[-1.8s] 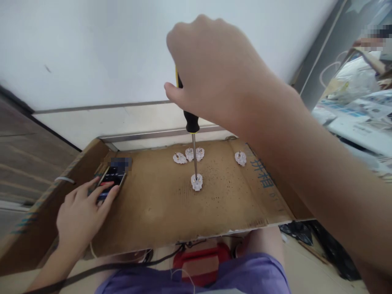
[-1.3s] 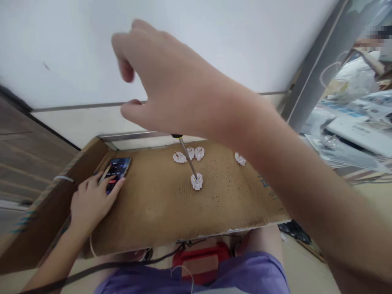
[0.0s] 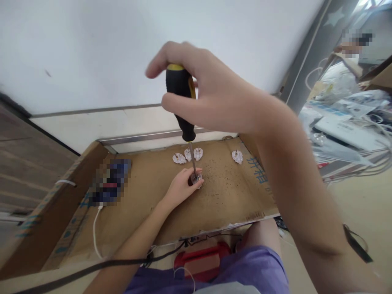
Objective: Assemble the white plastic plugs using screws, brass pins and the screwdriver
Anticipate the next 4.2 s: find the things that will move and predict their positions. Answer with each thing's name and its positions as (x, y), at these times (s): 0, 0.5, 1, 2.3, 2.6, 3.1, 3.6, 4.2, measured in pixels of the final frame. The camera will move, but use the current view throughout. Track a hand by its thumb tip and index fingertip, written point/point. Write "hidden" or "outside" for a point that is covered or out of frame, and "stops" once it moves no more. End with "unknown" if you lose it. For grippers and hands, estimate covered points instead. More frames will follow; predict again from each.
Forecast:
black and yellow screwdriver: (186, 123) (192, 127) (188, 128) (198, 128) (194, 128) (200, 127) (198, 128) (187, 137)
left hand: (202, 180)/(201, 171) (200, 181)/(201, 172) (200, 181)/(200, 172) (131, 176)/(118, 171) (147, 171)/(139, 158) (201, 178)/(202, 173) (203, 182)/(202, 172) (203, 182)/(201, 174)
right hand: (162, 95)/(155, 85) (165, 90)/(166, 78) (162, 94)/(155, 85) (193, 107)/(172, 83) (186, 105)/(168, 83) (171, 92)/(181, 77) (185, 104)/(180, 82) (177, 116)/(163, 96)

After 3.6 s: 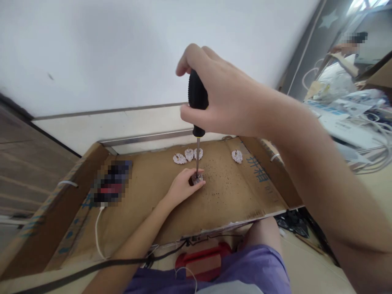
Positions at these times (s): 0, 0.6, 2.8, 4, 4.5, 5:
black and yellow screwdriver: (198, 127) (189, 136) (258, 100) (207, 138) stops
white plastic plug: (199, 179) (196, 182) (196, 181) (192, 185) stops
right hand: (186, 104)/(182, 83) (179, 115)/(165, 96) (276, 55)/(280, 43) (204, 116)/(213, 102) (201, 116)/(209, 102) (203, 115)/(213, 101)

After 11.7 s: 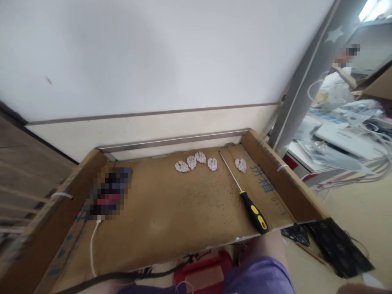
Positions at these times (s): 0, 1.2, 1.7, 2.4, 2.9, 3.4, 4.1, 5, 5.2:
black and yellow screwdriver: (246, 198) (246, 198) (246, 198) (246, 198) (246, 198) (244, 196) hidden (273, 163) (273, 164)
white plastic plug: (213, 164) (213, 164) (213, 164) (213, 164) (212, 164) (205, 166) stops
white plastic plug: (241, 165) (241, 165) (241, 165) (241, 164) (235, 165) (219, 184) stops
white plastic plug: (182, 167) (182, 167) (182, 167) (179, 166) (181, 168) (175, 170) stops
white plastic plug: (201, 158) (201, 158) (201, 158) (203, 158) hidden hidden (196, 165) stops

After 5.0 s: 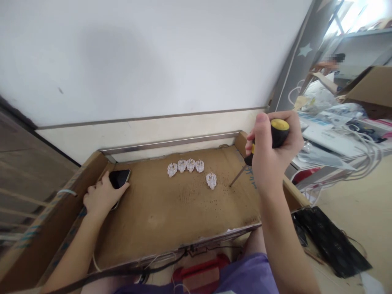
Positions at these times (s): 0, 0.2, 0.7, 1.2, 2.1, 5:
black and yellow screwdriver: (252, 157) (252, 158) (277, 163) (263, 173) (220, 144) (204, 150)
white plastic plug: (211, 180) (211, 180) (209, 191) (206, 196) (205, 196) (207, 200)
left hand: (128, 180)/(106, 173) (146, 178)/(136, 167) (210, 196)/(210, 183) (208, 201)/(207, 191) (208, 202)/(209, 188) (206, 189)/(205, 193)
right hand: (263, 117)/(263, 131) (260, 116)/(265, 124) (304, 126)/(291, 143) (281, 138)/(269, 155) (203, 130)/(216, 105) (179, 123)/(183, 114)

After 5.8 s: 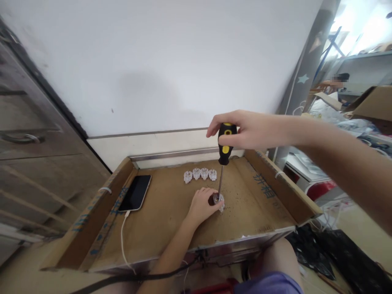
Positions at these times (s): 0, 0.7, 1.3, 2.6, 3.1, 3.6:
right hand: (217, 140)/(210, 137) (228, 150)/(215, 138) (229, 152)/(214, 144) (229, 151)/(216, 146) (228, 153)/(214, 147) (225, 155)/(213, 147)

